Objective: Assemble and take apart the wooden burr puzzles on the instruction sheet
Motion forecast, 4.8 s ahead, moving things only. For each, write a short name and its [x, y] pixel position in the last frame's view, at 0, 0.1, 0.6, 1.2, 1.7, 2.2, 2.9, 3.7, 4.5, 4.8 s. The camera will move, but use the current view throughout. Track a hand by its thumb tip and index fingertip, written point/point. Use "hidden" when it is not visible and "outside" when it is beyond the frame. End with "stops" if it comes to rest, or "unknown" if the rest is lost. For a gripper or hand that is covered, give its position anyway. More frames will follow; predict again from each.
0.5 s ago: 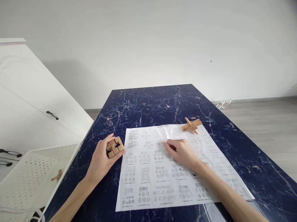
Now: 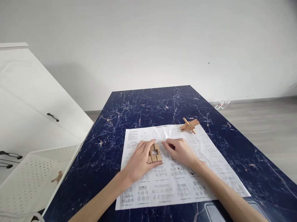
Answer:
notched wooden block marked 3: [149, 157] [149, 157] [146, 154] [143, 149] [143, 150] [146, 150] [152, 152] [152, 144] [161, 139] [159, 140]
notched wooden block marked 1: [158, 152] [158, 153] [157, 152] [158, 152] [163, 142] [163, 142] [160, 168] [154, 161] [143, 152] [147, 150]
left hand: [163, 164]/[157, 141] [163, 165]/[157, 142] [149, 165]/[148, 148] [145, 156]/[143, 140] [146, 158]/[144, 141] [147, 160]/[145, 141] [155, 168]/[153, 148] [151, 155]/[152, 167] [147, 153]/[151, 149] [150, 154]/[156, 149]
right hand: [163, 142]/[173, 151] [163, 142]/[173, 151] [162, 145]/[166, 149] [156, 167]/[152, 144] [166, 145]/[157, 135] [170, 147]/[158, 135] [172, 186]/[149, 160] [157, 179]/[148, 150] [161, 146]/[160, 144] [160, 146]/[159, 140]

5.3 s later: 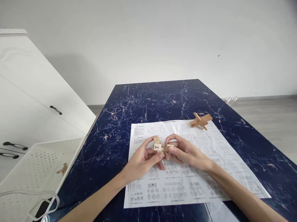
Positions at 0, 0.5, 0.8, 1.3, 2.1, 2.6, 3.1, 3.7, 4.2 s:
notched wooden block marked 3: [163, 147] [160, 151] [160, 152] [160, 153] [159, 157] [159, 153] [158, 152] [145, 137] [150, 140]
notched wooden block marked 2: [162, 151] [162, 151] [162, 151] [162, 151] [162, 151] [162, 151] [162, 151] [162, 151] [170, 144]
notched wooden block marked 1: [157, 142] [162, 151] [162, 152] [163, 157] [160, 161] [162, 159] [158, 155] [145, 139] [151, 144]
left hand: [164, 154]/[161, 138] [167, 162]/[164, 142] [168, 163]/[165, 144] [161, 154]/[165, 146] [160, 156]/[163, 154] [173, 180]/[164, 148] [168, 169]/[162, 150] [153, 142]/[149, 135] [162, 153]/[152, 135]
right hand: [169, 147]/[165, 146] [167, 149]/[166, 146] [166, 150]/[166, 147] [166, 149]/[165, 149] [163, 157]/[174, 167] [165, 150]/[172, 165] [168, 145]/[175, 163] [160, 162]/[157, 141] [172, 149]/[163, 137]

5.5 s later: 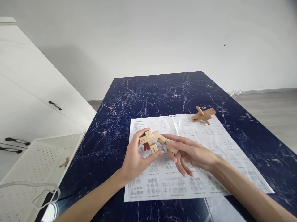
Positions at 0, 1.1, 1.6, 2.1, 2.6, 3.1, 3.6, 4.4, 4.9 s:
notched wooden block marked 3: [149, 138] [158, 149] [158, 145] [157, 154] [195, 117] [197, 114] stops
notched wooden block marked 2: [168, 145] [163, 156] [160, 150] [162, 159] [195, 118] [199, 114] stops
notched wooden block marked 1: [152, 141] [162, 147] [160, 152] [161, 151] [194, 116] [197, 114] stops
left hand: [163, 152]/[151, 130] [169, 164]/[165, 141] [170, 170]/[162, 139] [169, 170]/[166, 143] [158, 143]/[153, 131] [157, 141]/[156, 134] [156, 143]/[157, 142] [157, 144]/[158, 147] [157, 145]/[156, 150]
right hand: [169, 143]/[155, 137] [163, 161]/[159, 157] [163, 150]/[162, 146] [162, 150]/[175, 163] [186, 119]/[181, 121] [184, 121]/[182, 123] [184, 123]/[183, 117] [172, 129]/[172, 133] [172, 127]/[176, 137]

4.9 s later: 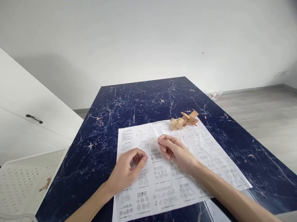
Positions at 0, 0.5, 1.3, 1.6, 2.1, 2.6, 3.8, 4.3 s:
flat-slat wooden cross puzzle: [189, 118] [189, 118] [189, 118] [189, 118] [189, 118] [189, 118] [192, 112] [164, 133]
flat wooden slat with oval slot: [190, 118] [190, 118] [190, 118] [190, 118] [190, 118] [190, 118] [192, 112] [163, 132]
left hand: [146, 157]/[146, 162] [144, 157]/[143, 165] [142, 157]/[141, 166] [142, 156]/[141, 166] [146, 157]/[143, 165] [145, 158]/[143, 165] [146, 158]/[143, 166] [147, 160]/[143, 152]
right hand: [158, 138]/[163, 147] [159, 140]/[165, 148] [159, 140]/[166, 148] [161, 139]/[168, 148] [167, 131]/[180, 144] [200, 116]/[208, 130] [196, 113]/[205, 119] [172, 132]/[180, 135]

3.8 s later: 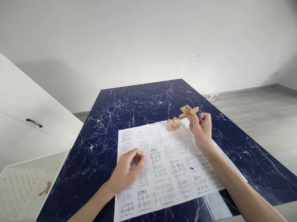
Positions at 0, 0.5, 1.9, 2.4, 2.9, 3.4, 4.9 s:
flat-slat wooden cross puzzle: [188, 112] [162, 133] [148, 162] [149, 165] [152, 172] [149, 162] [142, 156]
flat wooden slat with oval slot: [189, 112] [161, 133] [146, 159] [148, 159] [150, 158] [149, 145] [150, 147]
left hand: [146, 157]/[143, 165] [147, 159]/[143, 152] [158, 187]/[149, 148] [158, 190]/[149, 151] [158, 189]/[151, 154] [158, 186]/[148, 149] [149, 161]/[146, 148]
right hand: [192, 113]/[201, 119] [169, 131]/[177, 135] [153, 153]/[162, 153] [156, 153]/[164, 152] [160, 152]/[161, 152] [156, 143]/[153, 143] [153, 162]/[159, 169]

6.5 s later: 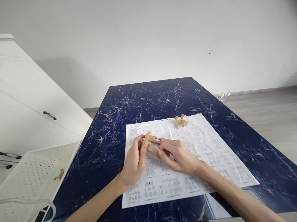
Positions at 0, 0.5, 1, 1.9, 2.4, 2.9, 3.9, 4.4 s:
left hand: [147, 143]/[148, 138] [144, 143]/[147, 136] [146, 144]/[143, 141] [146, 142]/[151, 146] [147, 142]/[153, 147] [146, 141]/[151, 147] [141, 141]/[146, 145] [141, 142]/[146, 145]
right hand: [159, 152]/[165, 160] [157, 153]/[164, 160] [158, 153]/[165, 160] [157, 155]/[162, 160] [156, 155]/[159, 159] [155, 154]/[159, 158] stops

